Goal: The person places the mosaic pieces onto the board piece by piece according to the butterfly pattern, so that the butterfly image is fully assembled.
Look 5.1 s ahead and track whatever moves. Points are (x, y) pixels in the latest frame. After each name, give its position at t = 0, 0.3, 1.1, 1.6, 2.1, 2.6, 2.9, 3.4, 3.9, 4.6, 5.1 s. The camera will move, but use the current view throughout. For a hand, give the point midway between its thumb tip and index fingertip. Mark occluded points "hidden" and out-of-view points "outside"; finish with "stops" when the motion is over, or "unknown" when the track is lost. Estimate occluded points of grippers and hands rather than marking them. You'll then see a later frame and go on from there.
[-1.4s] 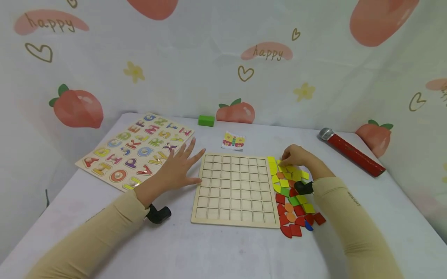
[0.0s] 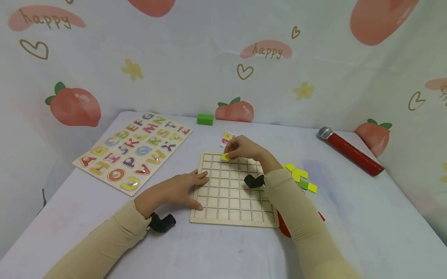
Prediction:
yellow quarter-circle mosaic piece: (225, 157) (211, 161) (206, 165) stops
yellow square mosaic piece: (271, 159) (271, 159) (271, 159) (271, 159) (271, 159) (271, 159) (271, 159) (271, 159) (264, 154) (223, 158) (216, 164)
right hand: (223, 156) (207, 158) (205, 164) (216, 159) (257, 153) (269, 153) (273, 155) (270, 160) (265, 151) (223, 156) (214, 162)

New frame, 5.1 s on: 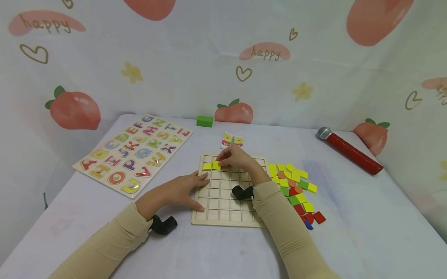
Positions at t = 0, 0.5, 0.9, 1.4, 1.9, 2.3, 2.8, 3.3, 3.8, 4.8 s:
yellow quarter-circle mosaic piece: (275, 180) (275, 180) (275, 180) (275, 180) (275, 180) (275, 180) (275, 180) (274, 174) (254, 161) (226, 167)
right hand: (214, 163) (214, 165) (215, 165) (235, 157) (271, 160) (276, 171) (273, 174) (273, 174) (250, 161) (225, 168)

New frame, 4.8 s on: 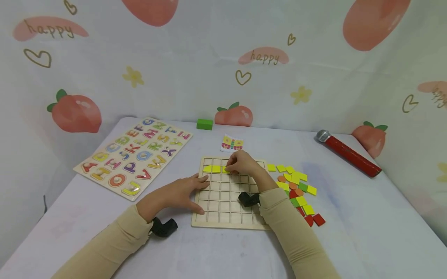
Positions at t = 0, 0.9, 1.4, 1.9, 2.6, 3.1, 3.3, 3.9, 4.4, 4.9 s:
orange round mosaic piece: (281, 179) (281, 179) (281, 179) (282, 178) (253, 166) (235, 169) stops
right hand: (224, 170) (269, 170) (281, 176) (280, 180) (252, 164) (233, 169) (233, 169) (244, 163) (274, 161) (288, 172)

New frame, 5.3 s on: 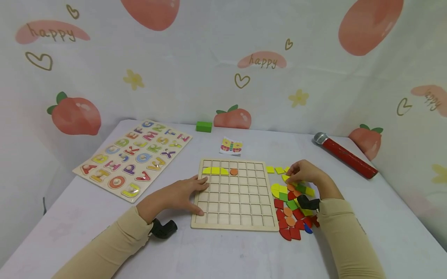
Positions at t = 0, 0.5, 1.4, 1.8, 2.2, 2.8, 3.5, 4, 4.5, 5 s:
yellow quarter-circle mosaic piece: (286, 177) (270, 164) (243, 173) stops
yellow square mosaic piece: (279, 170) (279, 170) (279, 170) (279, 170) (279, 170) (279, 170) (279, 170) (278, 170) (258, 166) (252, 173)
right hand: (285, 179) (268, 165) (241, 172) (241, 172) (240, 172) (264, 161) (277, 171) (278, 169) (258, 164) (251, 172)

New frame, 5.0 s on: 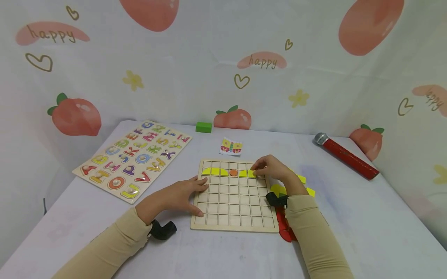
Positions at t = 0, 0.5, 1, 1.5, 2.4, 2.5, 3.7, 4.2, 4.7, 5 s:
yellow quarter-circle mosaic piece: (282, 189) (282, 189) (282, 189) (280, 188) (261, 172) stops
yellow square mosaic piece: (270, 170) (270, 170) (270, 170) (270, 170) hidden hidden (270, 170) (262, 162) (214, 170) (205, 176)
right hand: (251, 173) (259, 174) (274, 190) (278, 190) (259, 171) (259, 173) (268, 171) (260, 162) (214, 170) (203, 176)

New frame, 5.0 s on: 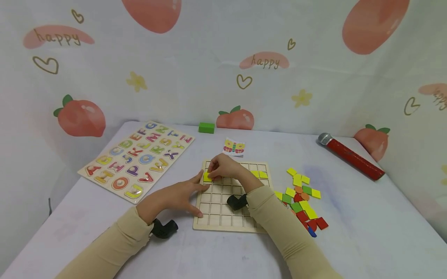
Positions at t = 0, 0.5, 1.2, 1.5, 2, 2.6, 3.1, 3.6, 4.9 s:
orange round mosaic piece: (298, 189) (298, 189) (298, 189) (299, 190) (299, 190) (276, 180) (238, 177) (219, 179) (217, 180)
right hand: (206, 176) (212, 175) (269, 179) (286, 189) (298, 194) (271, 180) (236, 177) (218, 178) (265, 179)

